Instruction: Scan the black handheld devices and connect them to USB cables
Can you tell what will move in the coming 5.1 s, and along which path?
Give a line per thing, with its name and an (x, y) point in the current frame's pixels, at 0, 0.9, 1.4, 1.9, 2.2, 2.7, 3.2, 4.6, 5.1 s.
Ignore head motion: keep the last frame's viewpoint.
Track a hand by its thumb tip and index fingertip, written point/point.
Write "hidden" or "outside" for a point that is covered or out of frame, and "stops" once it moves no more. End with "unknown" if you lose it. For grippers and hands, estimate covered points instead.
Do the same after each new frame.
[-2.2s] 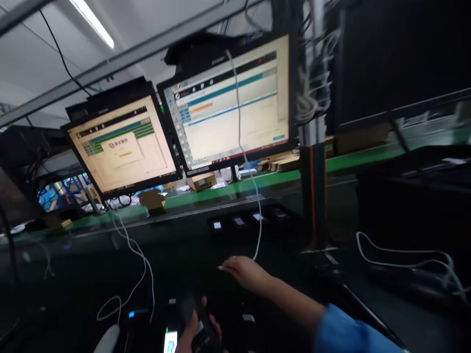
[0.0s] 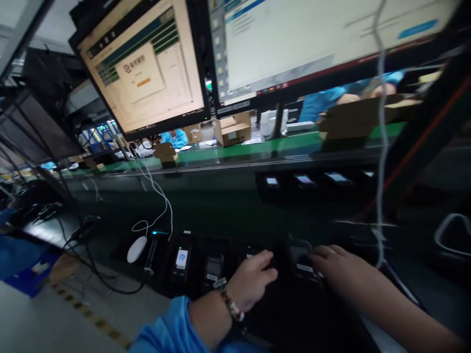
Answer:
black handheld device: (249, 257) (249, 257) (249, 257) (249, 257) (249, 257) (242, 260) (219, 243) (181, 237) (165, 240)
barcode scanner with blue light: (156, 244) (173, 261) (186, 274) (191, 272) (220, 302) (199, 275) (189, 262) (152, 246) (150, 247)

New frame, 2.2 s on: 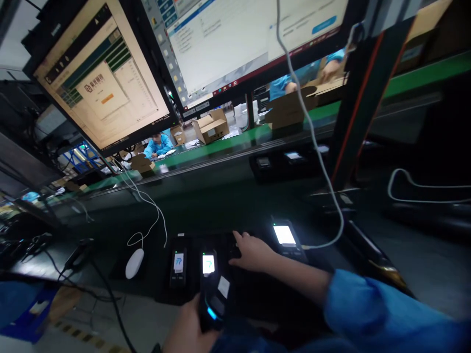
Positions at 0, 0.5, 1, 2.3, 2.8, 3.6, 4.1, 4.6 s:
black handheld device: (238, 257) (230, 252) (200, 241) (167, 243) (151, 250) (119, 262) (138, 253) (163, 237)
barcode scanner with blue light: (216, 298) (194, 277) (180, 266) (147, 259) stops
white USB cable: (153, 205) (153, 205) (153, 205) (153, 205) (153, 210) (166, 200) (166, 195) (166, 190)
left hand: (220, 320)/(219, 296) (199, 296)/(198, 296) (185, 280)/(189, 297) (148, 261)/(144, 257) unknown
right hand: (232, 259)/(234, 233) (232, 264)/(231, 244) (206, 252)/(210, 230) (179, 253)/(178, 234) (151, 251)/(154, 252) (158, 250)/(153, 256) (165, 255)/(170, 259) (187, 218)/(177, 216)

